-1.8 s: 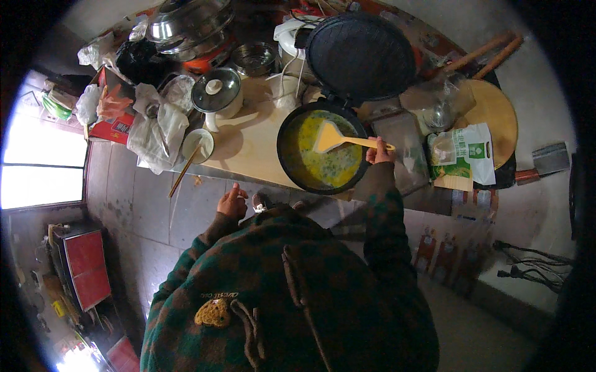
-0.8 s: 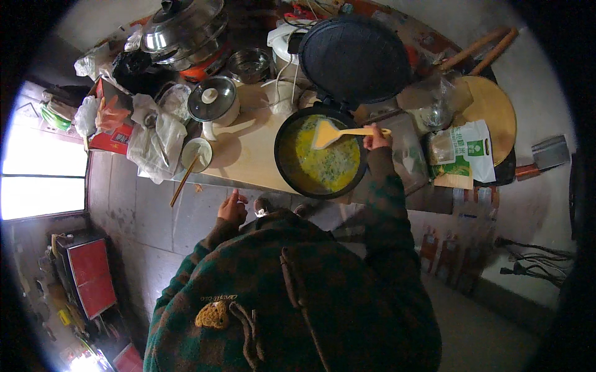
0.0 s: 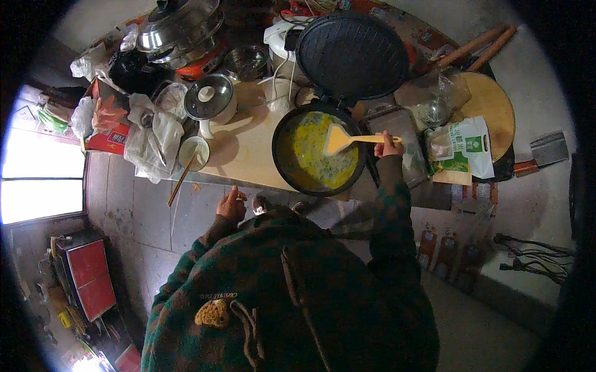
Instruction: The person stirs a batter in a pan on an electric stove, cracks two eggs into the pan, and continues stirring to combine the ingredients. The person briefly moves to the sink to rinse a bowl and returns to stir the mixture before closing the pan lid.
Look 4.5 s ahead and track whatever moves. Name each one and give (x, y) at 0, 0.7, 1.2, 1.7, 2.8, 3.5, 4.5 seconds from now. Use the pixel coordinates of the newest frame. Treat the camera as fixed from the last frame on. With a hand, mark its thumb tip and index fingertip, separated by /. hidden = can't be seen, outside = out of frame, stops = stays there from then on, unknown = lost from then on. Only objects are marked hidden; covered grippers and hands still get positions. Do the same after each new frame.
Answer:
yellow silicone spatula: (353, 139) (338, 133) (362, 143) (371, 135) (340, 176) (334, 174) (309, 146)
left hand: (233, 186)/(243, 199) (229, 186)/(239, 198) (231, 186)/(240, 197) (232, 184)/(242, 197) (236, 183)/(244, 196) (218, 192)/(224, 201) (218, 226)/(218, 231)
right hand: (387, 129)/(379, 132) (365, 116)/(358, 121) (395, 129)/(387, 133) (403, 131)/(394, 132) (336, 203)/(334, 194) (350, 188)/(349, 178) (304, 156)/(308, 142)

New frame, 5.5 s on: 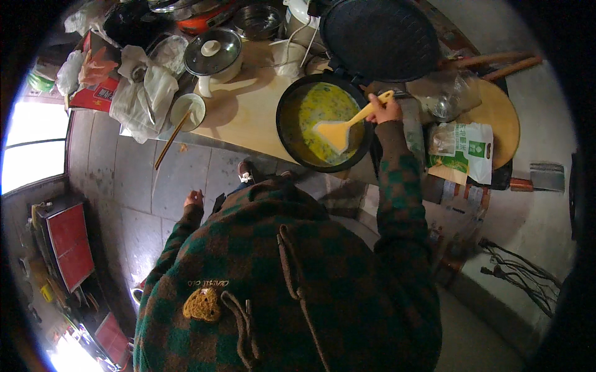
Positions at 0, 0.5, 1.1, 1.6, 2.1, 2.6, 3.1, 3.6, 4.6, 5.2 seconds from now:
yellow silicone spatula: (349, 125) (352, 126) (354, 131) (313, 105) (337, 107) (365, 125) (375, 133) (364, 131) (372, 118) (353, 157)
right hand: (368, 96)/(373, 104) (384, 107)/(384, 114) (384, 109)/(385, 111) (323, 75)/(328, 77) (357, 83)/(362, 87) (402, 120)/(398, 126) (409, 131)/(405, 135) (399, 124)/(396, 128) (404, 114)/(403, 119) (378, 179)/(371, 174)

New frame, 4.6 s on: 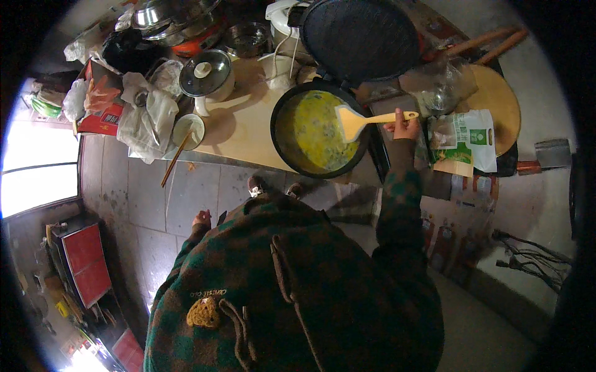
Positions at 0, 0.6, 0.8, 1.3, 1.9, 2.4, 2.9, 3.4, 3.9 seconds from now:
yellow silicone spatula: (366, 120) (351, 161) (345, 173) (351, 157) (333, 168) (319, 174) (361, 144) (354, 143) (356, 134)
left hand: (208, 209)/(207, 215) (212, 197)/(210, 202) (212, 194)/(209, 199) (214, 191)/(212, 197) (214, 187)/(212, 192) (211, 193)/(209, 200) (214, 193)/(212, 198) (212, 196)/(210, 200) (211, 197)/(210, 204)
right hand: (398, 111)/(397, 116) (377, 180)/(372, 175) (361, 197)/(360, 189) (357, 180)/(359, 171) (335, 197)/(338, 182) (326, 192)/(328, 181) (394, 147)/(387, 146) (388, 137)/(380, 137) (370, 135)/(370, 130)

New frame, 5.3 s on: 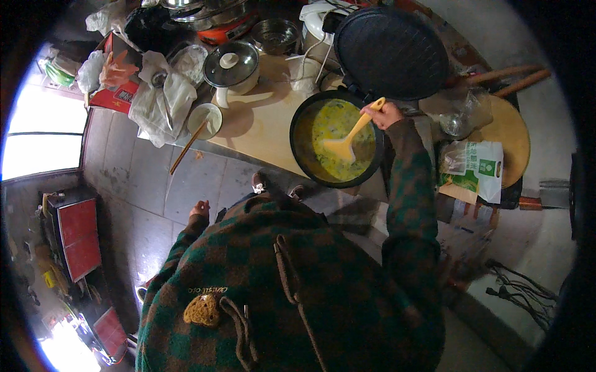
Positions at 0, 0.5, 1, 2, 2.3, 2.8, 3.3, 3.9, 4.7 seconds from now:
yellow silicone spatula: (349, 139) (370, 125) (355, 139) (370, 142) (362, 145) (360, 139) (352, 118) (380, 150) (375, 166)
left hand: (207, 201)/(206, 207) (208, 198)/(206, 203) (211, 192)/(210, 199) (212, 192)/(209, 197) (214, 191)/(211, 197) (214, 192)/(211, 198) (214, 192)/(212, 197) (217, 188)/(213, 193) (220, 189)/(217, 192)
right hand: (366, 109)/(362, 112) (393, 115)/(389, 117) (387, 133)/(382, 131) (406, 149)/(399, 146) (397, 149)/(391, 147) (399, 145)/(393, 142) (385, 116)/(380, 115) (411, 162)/(406, 164) (396, 189)/(395, 186)

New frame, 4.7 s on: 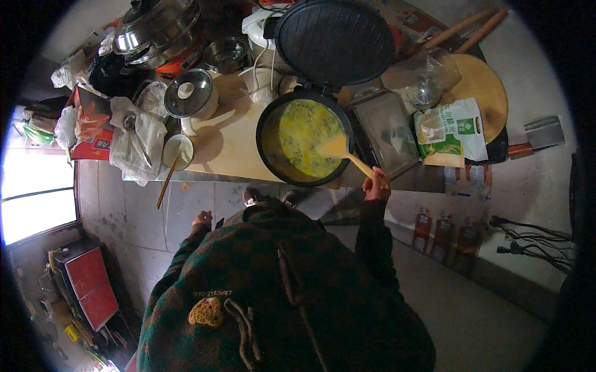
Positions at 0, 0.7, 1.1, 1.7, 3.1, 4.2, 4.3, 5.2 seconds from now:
yellow silicone spatula: (349, 155) (338, 161) (327, 147) (327, 136) (330, 154) (350, 161) (348, 147) (350, 155)
left hand: (210, 213)/(208, 216) (209, 206)/(207, 211) (209, 207)/(207, 212) (211, 208)/(209, 211) (210, 208)/(208, 212) (214, 206)/(212, 210) (224, 191)/(221, 190) outside
right hand: (376, 173)/(374, 169) (362, 182)/(357, 175) (340, 175)/(342, 166) (338, 167)/(342, 157) (344, 183)/(347, 173) (380, 177)/(376, 167) (379, 169)/(376, 159) (365, 177)/(368, 169)

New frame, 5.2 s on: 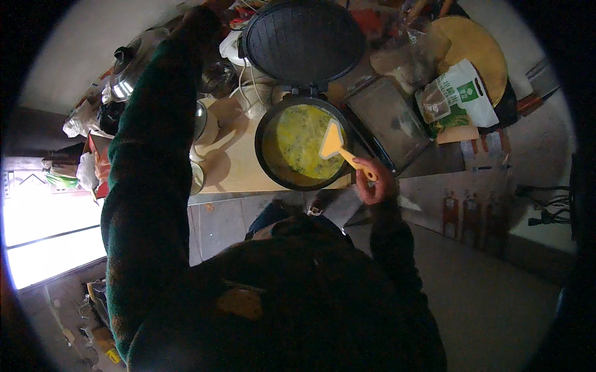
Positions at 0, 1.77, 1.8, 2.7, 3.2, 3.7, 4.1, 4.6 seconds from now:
yellow silicone spatula: (342, 151) (400, 177) (409, 177) (360, 110) (216, 153) (165, 185) (152, 198) (186, 177)
black hinged electric pan lid: (304, 41) (311, 89) (310, 94) (309, 139) (314, 138) stops
left hand: (243, 9)/outside (302, 52)/(313, 49) (300, 57)/(312, 54) (293, 191)/(291, 173) (233, 197)/(232, 174) (177, 202)/(183, 191) (165, 211)/(170, 205) (200, 208)/(203, 196)
right hand: (362, 170)/(363, 161) (432, 209)/(431, 200) (443, 211)/(441, 202) (415, 134)/(401, 124) (268, 171)/(262, 158) (199, 205)/(199, 188) (185, 225)/(180, 222) (220, 221)/(213, 214)

